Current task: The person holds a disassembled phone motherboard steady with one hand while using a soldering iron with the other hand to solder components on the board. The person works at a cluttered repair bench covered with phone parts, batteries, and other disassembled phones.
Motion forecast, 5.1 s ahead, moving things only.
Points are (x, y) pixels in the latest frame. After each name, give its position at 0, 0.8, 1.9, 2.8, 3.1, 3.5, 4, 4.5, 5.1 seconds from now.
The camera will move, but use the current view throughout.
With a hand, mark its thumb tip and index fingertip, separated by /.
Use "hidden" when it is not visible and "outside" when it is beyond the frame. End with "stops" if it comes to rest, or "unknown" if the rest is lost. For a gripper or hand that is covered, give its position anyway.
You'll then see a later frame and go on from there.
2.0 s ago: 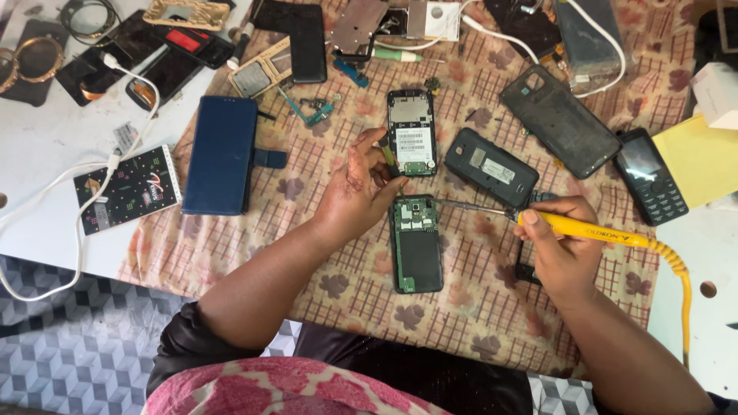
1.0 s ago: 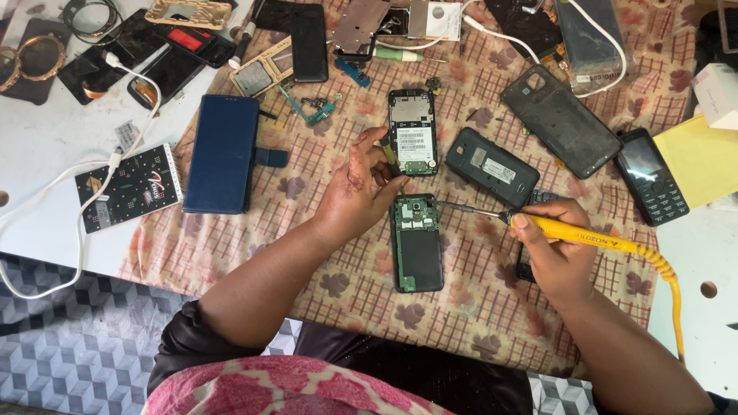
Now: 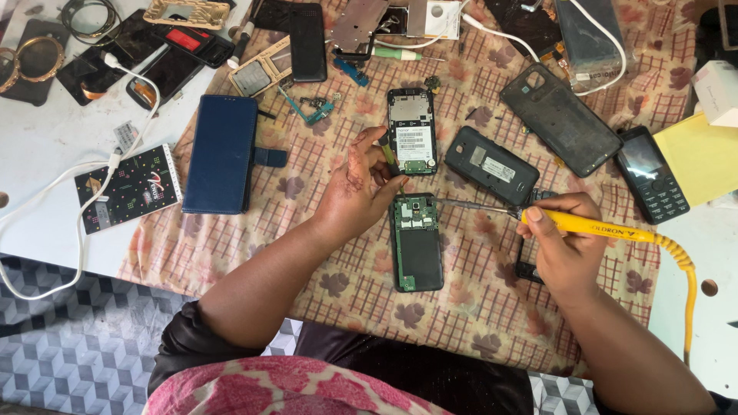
yellow soldering iron: (563, 220) (554, 225) (566, 216) (560, 218) (555, 228) (549, 239) (543, 248) (552, 234) (552, 227)
left hand: (401, 181)/(381, 131) (401, 180)/(386, 136) (402, 180)/(385, 133) (401, 177)/(384, 133) (401, 178)/(385, 137) (401, 177)/(390, 150) stops
right hand: (536, 213)/(543, 208) (523, 219)/(530, 212) (536, 208)/(541, 206) (528, 210)/(535, 208) (522, 220)/(531, 214) (512, 228)/(525, 220) (505, 233)/(520, 223) (518, 224)/(530, 215) (520, 220)/(527, 214)

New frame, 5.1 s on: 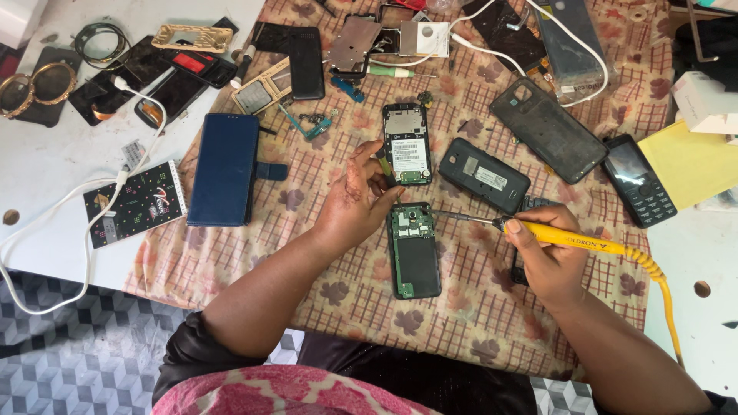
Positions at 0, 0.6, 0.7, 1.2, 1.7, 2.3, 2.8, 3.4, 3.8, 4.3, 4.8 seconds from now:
yellow soldering iron: (547, 234) (547, 234) (547, 234) (547, 234) (550, 232) (549, 233) (547, 237) (550, 235) (547, 236) (544, 241) (536, 255)
left hand: (398, 191)/(388, 161) (397, 191)/(377, 147) stops
right hand: (515, 227)/(522, 222) (515, 228)/(523, 221) (515, 227)/(524, 220) (514, 227)/(522, 221) (520, 225)/(527, 219) (517, 227)/(524, 220) (514, 230)/(524, 221) (519, 228)/(527, 221) (513, 230)/(525, 222) (510, 232)/(521, 222) (500, 242)/(513, 233)

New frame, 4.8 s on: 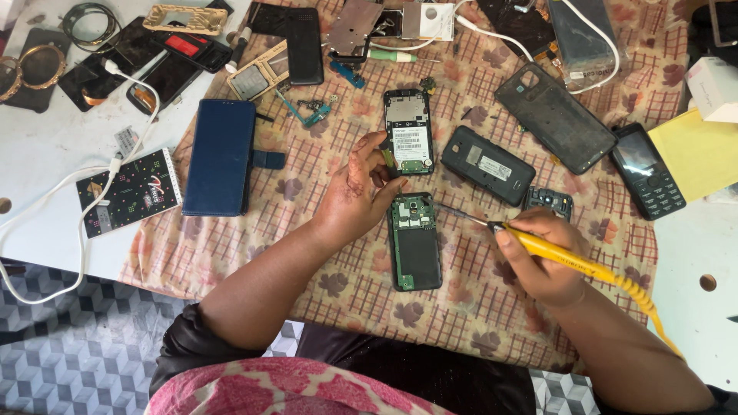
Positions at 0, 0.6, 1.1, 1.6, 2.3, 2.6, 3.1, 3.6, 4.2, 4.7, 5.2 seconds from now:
yellow soldering iron: (539, 247) (527, 263) (548, 234) (553, 227) (548, 230) (542, 240) (538, 246) (571, 213) (549, 234) (545, 239) (544, 240)
right hand: (503, 233)/(515, 224) (487, 248)/(507, 236) (514, 226)/(524, 216) (521, 220)/(533, 211) (515, 221)/(526, 213) (506, 230)/(519, 221) (503, 233)/(515, 222) (542, 203)/(549, 200) (516, 227)/(529, 217) (512, 231)/(524, 220) (510, 232)/(521, 222)

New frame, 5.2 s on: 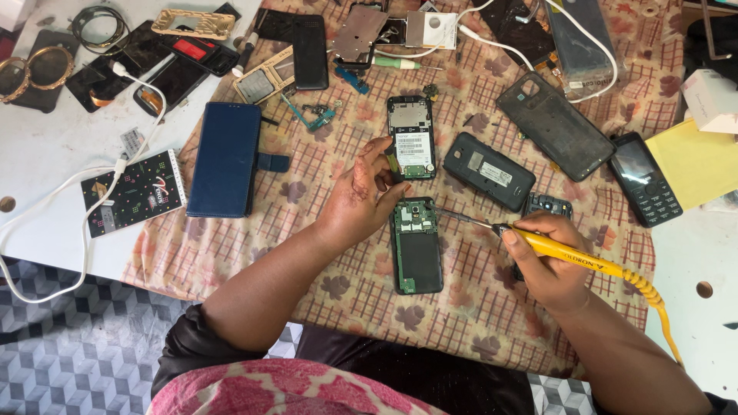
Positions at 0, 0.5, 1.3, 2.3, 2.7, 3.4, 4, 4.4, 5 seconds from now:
yellow soldering iron: (543, 246) (539, 249) (535, 253) (538, 254) (537, 254) (535, 255) (533, 257) (527, 265) (555, 233)
right hand: (509, 237)/(520, 228) (506, 238)/(519, 227) (500, 241)/(513, 231) (503, 242)/(518, 232) (502, 243)/(516, 232) (500, 244)/(515, 234) (497, 245)/(512, 235) (490, 251)/(505, 241) (523, 227)/(533, 219)

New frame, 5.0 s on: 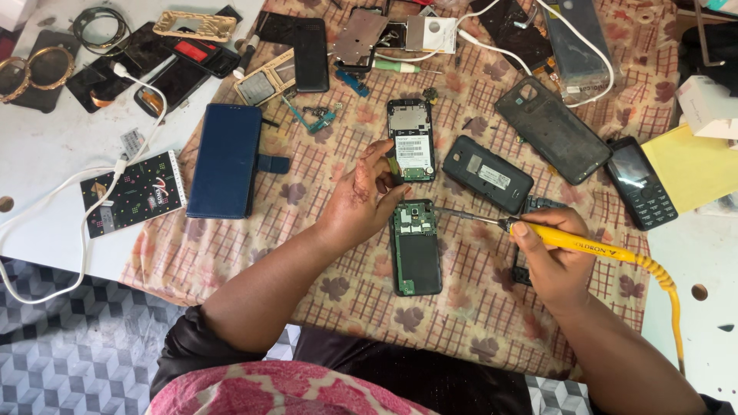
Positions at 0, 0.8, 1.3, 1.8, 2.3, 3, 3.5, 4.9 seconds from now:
yellow soldering iron: (552, 236) (543, 245) (541, 249) (537, 250) (545, 246) (541, 248) (537, 250) (542, 246)
right hand: (521, 229)/(531, 221) (509, 237)/(521, 227) (508, 239)/(519, 230) (504, 240)/(516, 229) (512, 237)/(525, 225) (506, 240)/(519, 230) stops

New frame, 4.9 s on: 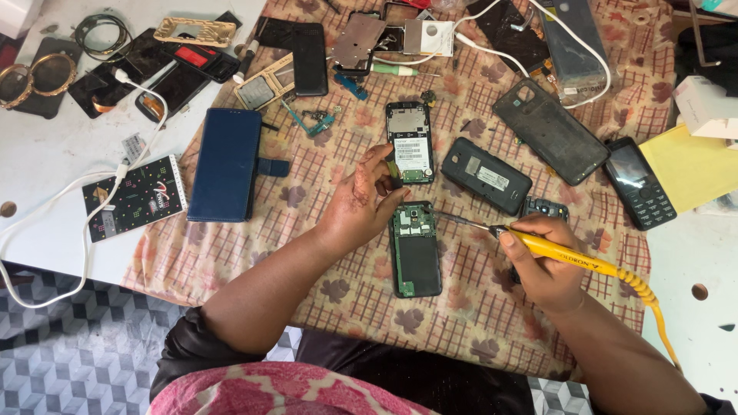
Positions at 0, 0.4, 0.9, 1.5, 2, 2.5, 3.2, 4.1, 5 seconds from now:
yellow soldering iron: (542, 247) (545, 246) (547, 249) (548, 247) (546, 248) (540, 254) (516, 286) (552, 236) (546, 242)
right hand: (507, 238)/(518, 228) (511, 236)/(522, 227) (515, 240)/(527, 232) (516, 239)/(529, 229) (512, 240)/(524, 231) (506, 243)/(520, 232) (481, 271)/(498, 260) (521, 230)/(529, 222) (514, 234)/(523, 225)

